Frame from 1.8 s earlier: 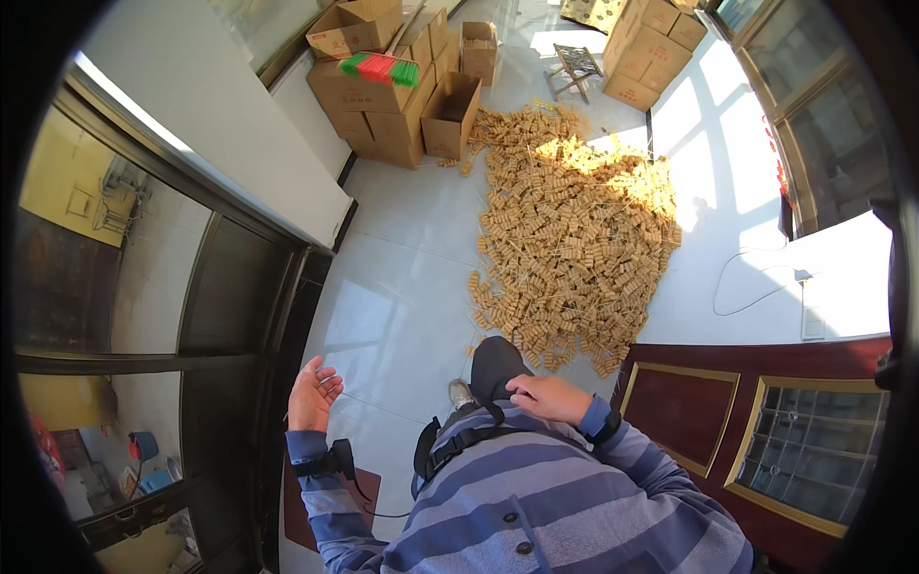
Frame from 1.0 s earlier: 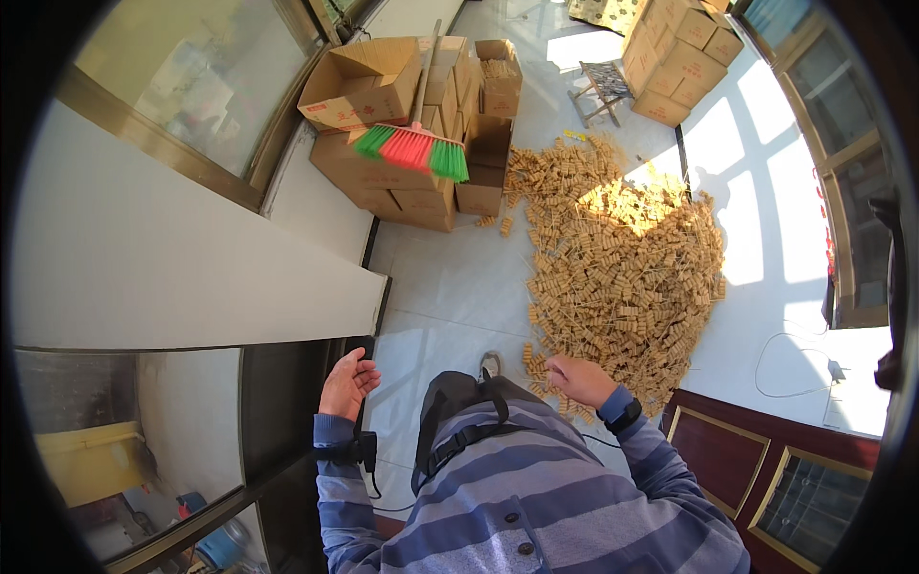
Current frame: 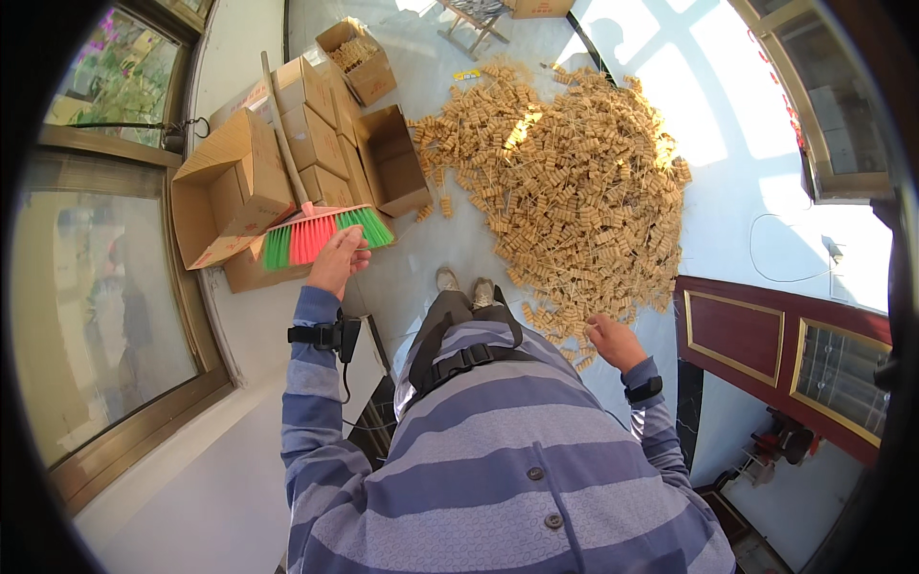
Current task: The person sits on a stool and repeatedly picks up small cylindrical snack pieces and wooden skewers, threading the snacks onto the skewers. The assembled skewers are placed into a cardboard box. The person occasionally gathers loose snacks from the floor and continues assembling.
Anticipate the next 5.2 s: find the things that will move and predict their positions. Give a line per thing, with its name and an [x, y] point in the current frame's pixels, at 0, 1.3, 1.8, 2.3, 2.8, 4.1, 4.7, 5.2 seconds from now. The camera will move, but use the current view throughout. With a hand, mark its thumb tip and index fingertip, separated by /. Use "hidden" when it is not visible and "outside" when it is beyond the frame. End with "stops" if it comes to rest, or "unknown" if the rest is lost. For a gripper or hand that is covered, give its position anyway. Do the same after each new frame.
left hand: [354, 229]/[362, 228] [331, 207]/[321, 207] [347, 93]/[342, 100] [337, 15]/[335, 26] [327, 15]/[324, 28] outside [480, 15]/[481, 27] [477, 21]/[478, 22]
right hand: [590, 329]/[594, 321] [612, 163]/[616, 165] [573, 100]/[571, 102] outside outside outside [365, 26]/[356, 38] [374, 46]/[371, 55]

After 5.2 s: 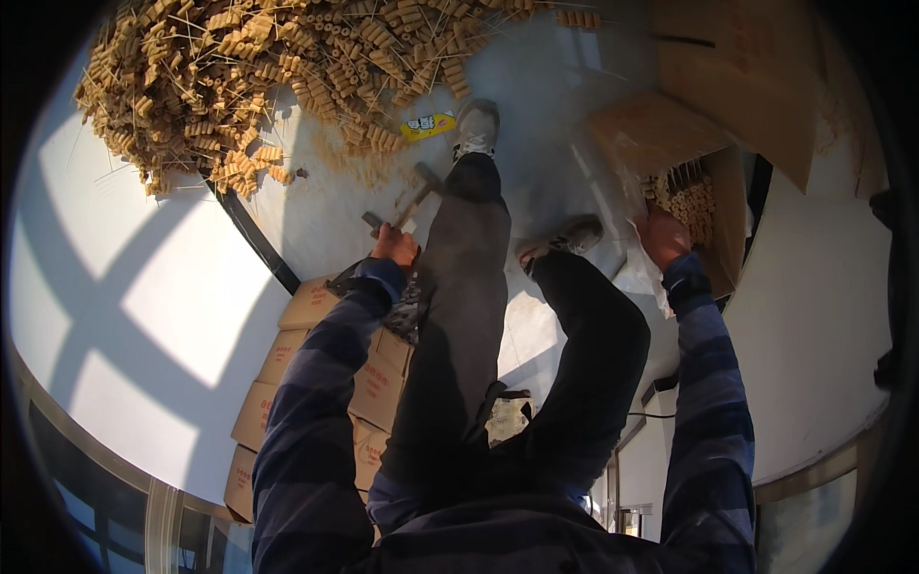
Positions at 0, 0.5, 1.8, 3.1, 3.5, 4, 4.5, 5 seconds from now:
open cardboard box of snack skewers: [672, 189] [640, 179] [602, 164] [594, 168] [587, 168] [597, 178] stops
folding wooden stool with woven seat: [405, 265] [410, 267] [461, 260] [460, 256] [453, 249] [455, 245] stops
left hand: [407, 255]/[408, 253] [405, 278]/[408, 269] [342, 206]/[347, 191] [371, 266]/[376, 255] [355, 313]/[360, 302] [349, 345]/[354, 335] [353, 330]/[358, 320] [349, 317]/[354, 308]
right hand: [636, 220]/[644, 201] [598, 217]/[597, 202] [521, 205]/[523, 202] [520, 214]/[521, 212] [527, 219]/[523, 201] [576, 302]/[587, 281] [561, 402]/[556, 383] [590, 323]/[595, 301]

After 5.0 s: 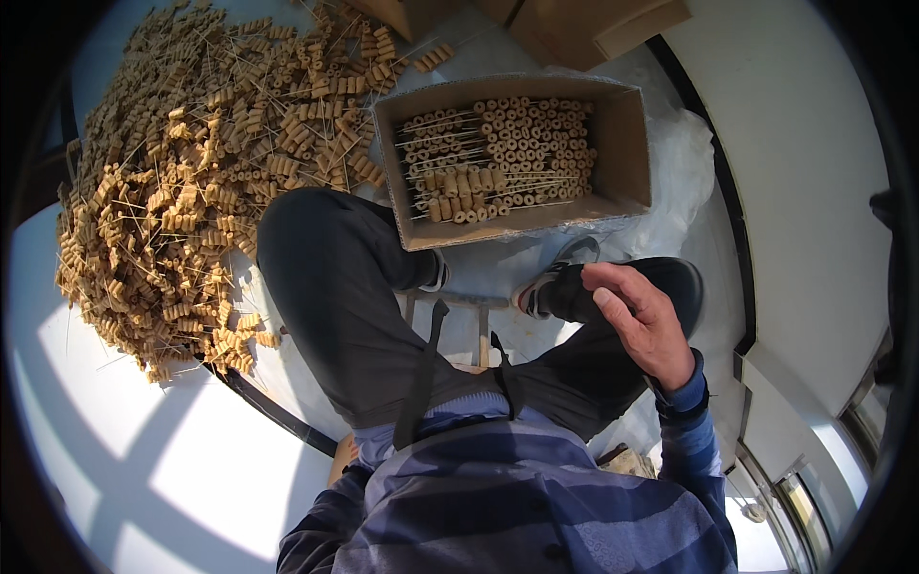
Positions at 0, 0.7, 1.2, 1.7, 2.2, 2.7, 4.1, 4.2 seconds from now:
open cardboard box of snack skewers: [513, 161] [522, 148] [532, 135] [525, 137] [521, 135] [520, 148] [516, 157] [516, 157]
small bunch of snack skewers: hidden hidden [332, 259] [332, 259] [331, 245] [338, 246] [381, 368] [409, 244]
left hand: [382, 453]/[385, 442] [393, 446]/[402, 434] [325, 332]/[318, 321] [350, 261]/[356, 268] [323, 255]/[306, 248] [326, 252]/[309, 243] [390, 390]/[376, 333] [371, 361]/[330, 273]
right hand: [600, 300]/[591, 274] [537, 222]/[538, 191] [532, 213]/[530, 205] [536, 226]/[527, 215] [534, 231]/[524, 220] [530, 237]/[519, 223] [523, 335]/[513, 331] [566, 266]/[560, 260]

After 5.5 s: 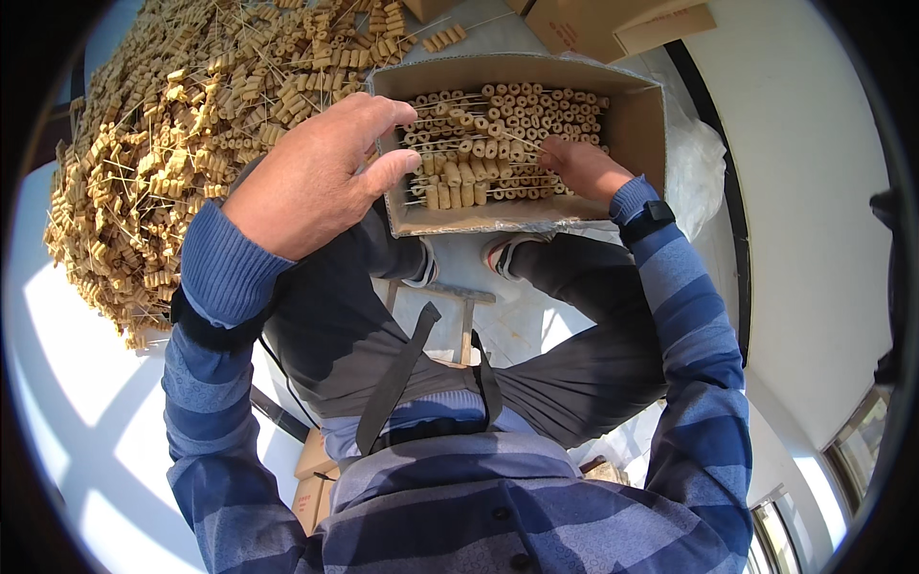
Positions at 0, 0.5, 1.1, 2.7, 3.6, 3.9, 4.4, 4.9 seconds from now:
small bunch of snack skewers: [471, 132] [480, 146] [488, 140] [496, 107] [467, 129] [470, 132] [463, 148] [453, 148]
left hand: [407, 162]/[404, 121] [431, 157]/[421, 130] [435, 160]/[425, 132] [445, 178]/[447, 154] [449, 206]/[442, 173] [442, 202]/[436, 175] [430, 151]/[434, 126] [436, 144]/[438, 127]
right hand: [549, 159]/[549, 158] [548, 171]/[544, 166] [546, 181]/[546, 179] [564, 144]/[556, 136] [521, 151]/[518, 141] [521, 155]/[519, 151] [503, 163]/[499, 160] [509, 123]/[502, 109]

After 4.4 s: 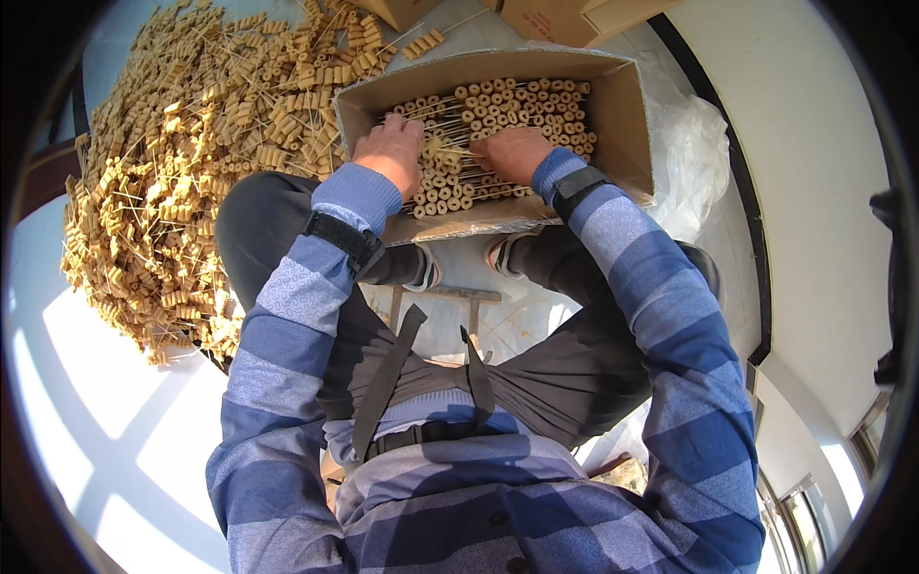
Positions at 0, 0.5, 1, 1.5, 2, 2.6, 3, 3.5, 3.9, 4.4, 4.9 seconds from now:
small bunch of snack skewers: [442, 151] [437, 151] [431, 155] [430, 157] [428, 155] [419, 155] [419, 155] [419, 155] hidden hidden hidden
left hand: [410, 158]/[412, 133] [419, 150]/[422, 133] [408, 153]/[431, 133] [406, 156]/[427, 137] [402, 152]/[424, 134] [416, 132]/[424, 115] [226, 207]/[222, 171] [288, 322]/[282, 310] [281, 269]/[270, 257] [266, 247]/[261, 229] [271, 252]/[264, 246]
right hand: [485, 161]/[483, 158] [482, 121]/[473, 107] [460, 157]/[458, 153] [480, 194]/[479, 193] [482, 193]/[483, 191] [491, 183]/[496, 181] [514, 175]/[520, 166] [472, 297]/[464, 282] [466, 313]/[459, 299] [465, 309]/[458, 297] [465, 303]/[460, 292]

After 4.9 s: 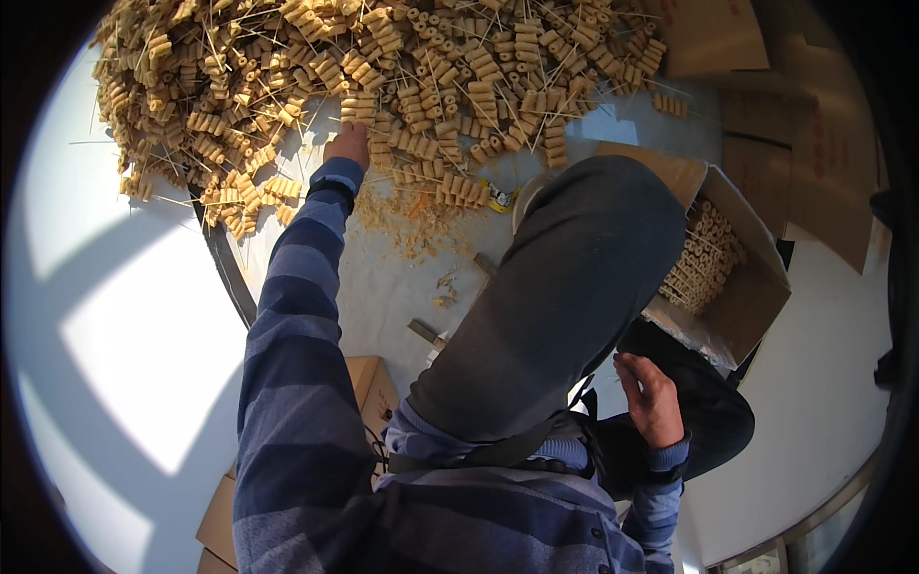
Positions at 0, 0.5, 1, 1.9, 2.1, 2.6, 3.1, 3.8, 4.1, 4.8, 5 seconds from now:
fanned bunch of snack skewers: [356, 112] [359, 109] [380, 146] [423, 166] [433, 170] [411, 183] [403, 181] [597, 303] [669, 394] [705, 434] [697, 432]
left hand: [362, 144]/[359, 132] [354, 133]/[349, 127] [400, 184]/[403, 173] [411, 205]/[413, 194] [412, 206]/[414, 200] [398, 230]/[389, 225] [397, 235]/[389, 237] [544, 465]/[560, 437] [603, 483]/[613, 468] [624, 521]/[655, 434] [651, 481]/[677, 413]
right hand: [624, 372]/[623, 360] [622, 372]/[621, 361] [618, 373]/[618, 361] [614, 369]/[614, 357] [612, 367]/[613, 355] [612, 366]/[611, 355] [608, 364]/[607, 353] [608, 468]/[608, 397] [617, 479]/[582, 449] [644, 458]/[627, 451] [638, 464]/[618, 452]

